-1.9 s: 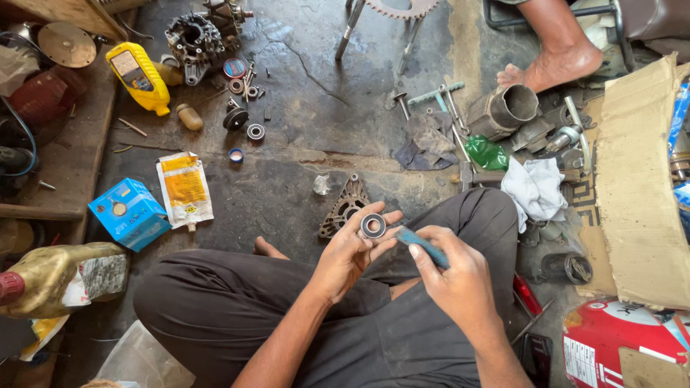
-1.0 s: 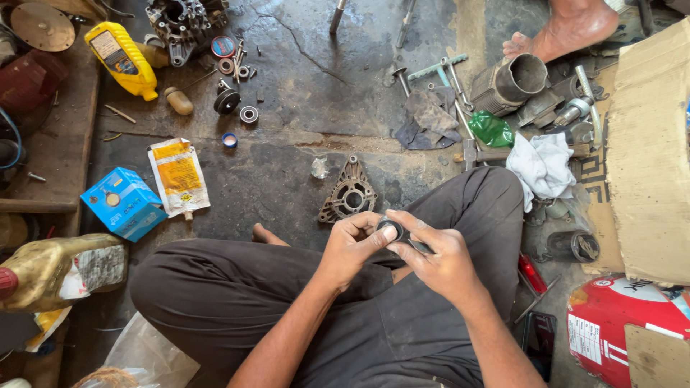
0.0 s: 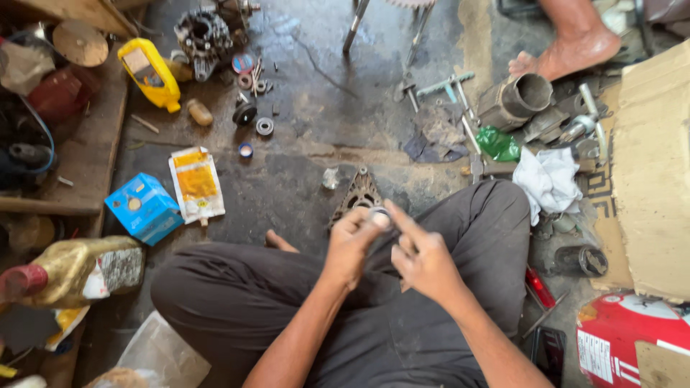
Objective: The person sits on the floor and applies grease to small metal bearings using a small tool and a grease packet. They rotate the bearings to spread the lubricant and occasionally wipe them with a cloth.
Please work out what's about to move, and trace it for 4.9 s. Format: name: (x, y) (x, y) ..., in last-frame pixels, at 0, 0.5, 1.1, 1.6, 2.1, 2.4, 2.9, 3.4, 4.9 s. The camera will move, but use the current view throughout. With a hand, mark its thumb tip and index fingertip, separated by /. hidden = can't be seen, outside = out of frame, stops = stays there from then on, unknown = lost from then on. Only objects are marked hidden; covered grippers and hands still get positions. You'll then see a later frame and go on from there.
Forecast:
small metal ball bearing: (379, 219) (372, 206) (383, 201) (364, 219) (370, 224) (371, 223) (370, 225) (372, 227) (378, 226)
flat blue blade tool: (406, 240) (401, 233) (411, 235) (411, 242) (383, 228) (380, 227) (379, 227) (382, 230) (388, 229)
left hand: (379, 222)/(380, 219) (354, 201)/(374, 205) (373, 209)/(384, 204) (356, 196)/(384, 218) (360, 202)/(379, 224) (357, 203)/(378, 221) (358, 205)/(377, 223) (360, 206)/(378, 227) (365, 209)/(381, 219)
right hand: (398, 249)/(391, 202) (411, 239)/(413, 236) (413, 235)/(413, 235) (401, 240)/(403, 229) (387, 232)/(389, 224) (389, 236)/(388, 222) (392, 236)/(389, 223) (390, 235)/(391, 226) (392, 232)/(395, 224)

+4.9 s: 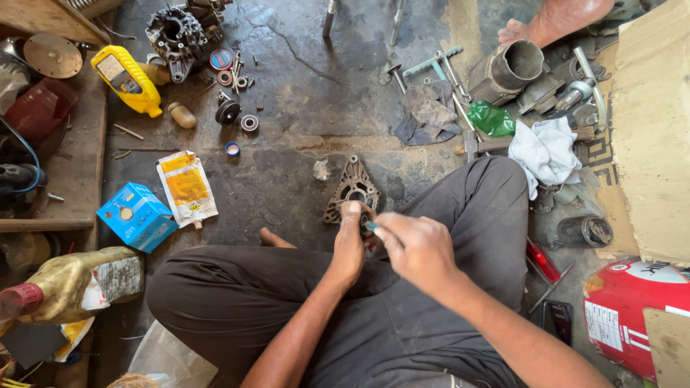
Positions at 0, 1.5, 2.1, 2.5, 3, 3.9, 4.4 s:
flat blue blade tool: (372, 226) (392, 235) (390, 236) (375, 236) (373, 234) (393, 242) (381, 239)
right hand: (376, 229)/(378, 220) (381, 235)/(389, 223) (379, 235)/(388, 224) (381, 237)/(388, 234) (382, 233)/(389, 235) (381, 239)/(390, 233) (388, 239)/(395, 243)

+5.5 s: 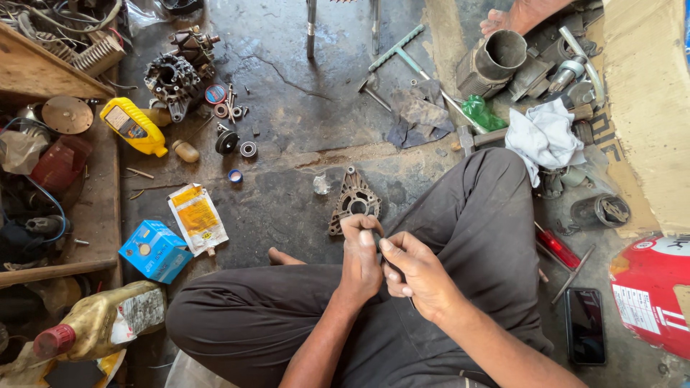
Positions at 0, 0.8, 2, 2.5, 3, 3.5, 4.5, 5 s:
small metal ball bearing: (377, 241) (362, 242) (342, 228) (325, 220) (349, 229) (350, 227) (349, 216) (349, 217)
flat blue blade tool: hidden (405, 262) hidden (377, 188) hidden hidden (395, 185) (395, 185)
thin bearing seal ring: hidden (386, 241) (366, 220) (335, 211) hidden hidden hidden hidden
left hand: (365, 232)/(370, 225) (347, 226)/(370, 228) (374, 235)/(359, 211) (339, 218)/(334, 203) (362, 239)/(361, 231) (362, 239)/(357, 227) (313, 195)/(342, 210) (175, 194)/(145, 196)
right hand: (386, 242)/(385, 252) (395, 240)/(386, 238) (380, 220)/(367, 214) (383, 187)/(374, 167) (367, 246)/(337, 227) (378, 238)/(359, 223) (337, 235)/(324, 207) (343, 234)/(327, 206)

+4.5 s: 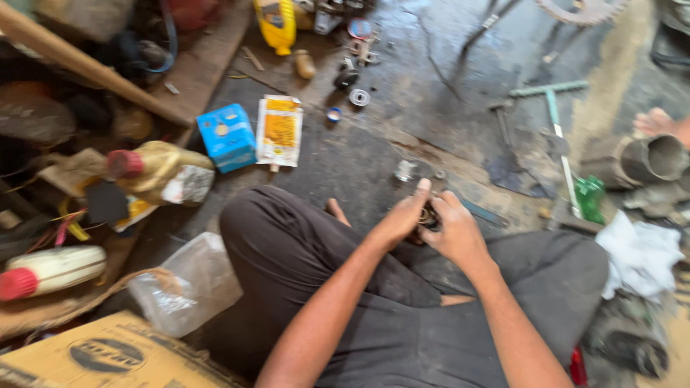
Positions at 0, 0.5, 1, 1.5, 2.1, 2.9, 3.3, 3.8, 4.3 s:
yellow and white grease pouch: (279, 131) (279, 131) (285, 124) (449, 240) (458, 248) (437, 289) (448, 296) (468, 296) (477, 296)
left hand: (422, 181)/(434, 210) (301, 104)/(277, 90) (290, 126)/(267, 114) (439, 234)/(463, 231) (461, 248)/(465, 226) (445, 260)/(453, 250) (449, 270)/(458, 258) (476, 259)/(477, 253) (472, 249)/(475, 244)
right hand: (422, 230)/(427, 199) (424, 232)/(428, 199) (450, 254)/(460, 232) (493, 251)/(466, 232) (476, 260)/(473, 237) (462, 270)/(461, 270) (469, 275)/(467, 273) (480, 262)/(484, 259) (486, 257)/(500, 238)

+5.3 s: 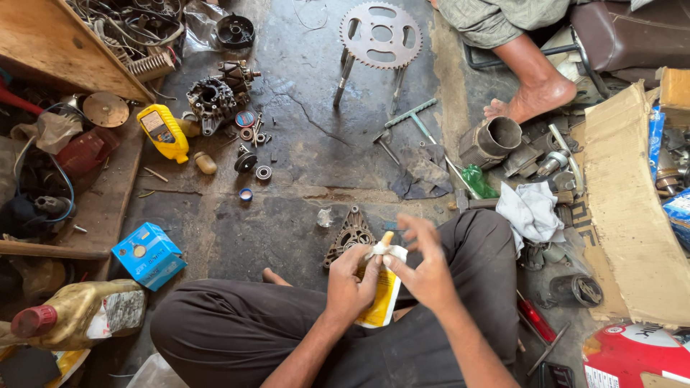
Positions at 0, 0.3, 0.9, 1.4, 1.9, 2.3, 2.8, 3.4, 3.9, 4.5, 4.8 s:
small metal ball bearing: hidden hidden hidden (351, 245) (353, 240) (367, 237) (388, 252) (375, 245) (375, 248) (385, 255) (383, 254)
yellow and white grease pouch: (379, 289) (382, 292) (354, 271) (253, 227) (258, 232) stops
left hand: (379, 257)/(377, 251) (383, 259)/(382, 256) (349, 241)/(349, 240) (248, 201)/(239, 188) (179, 324)/(160, 316) (280, 287)/(275, 285) (372, 251)/(392, 247) (359, 252)/(382, 243) (359, 254)/(382, 246) (369, 258)/(391, 252) (370, 265)/(386, 253)
right hand: (387, 258)/(400, 221) (389, 263)/(390, 231) (395, 251)/(400, 224) (357, 261)/(355, 216) (347, 250)/(358, 204) (367, 253)/(397, 195) (389, 269)/(417, 207) (388, 291)/(389, 231) (387, 282)/(384, 234) (412, 276)/(388, 238) (404, 277)/(381, 244)

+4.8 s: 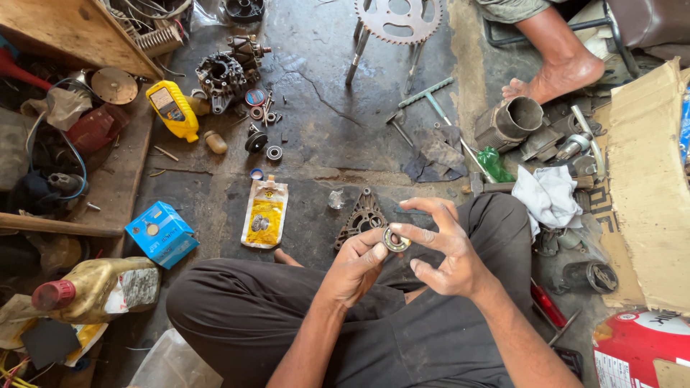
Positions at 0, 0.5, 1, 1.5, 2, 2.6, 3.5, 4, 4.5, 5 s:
left hand: (384, 249)/(399, 237) (381, 249)/(390, 233) (390, 252)/(395, 234) (396, 257)/(401, 236) (389, 247)/(401, 234) (389, 249)/(405, 242) (394, 256)/(404, 244) (385, 249)/(394, 235) (385, 244)/(396, 234) (393, 254)/(399, 237)
right hand: (418, 263)/(395, 228) (407, 271)/(394, 230) (425, 287)/(411, 258) (421, 284)/(428, 224) (416, 283)/(419, 219) (415, 271)/(412, 223) (430, 259)/(412, 233) (430, 262)/(406, 244) (430, 267)/(431, 231) (419, 267)/(418, 229)

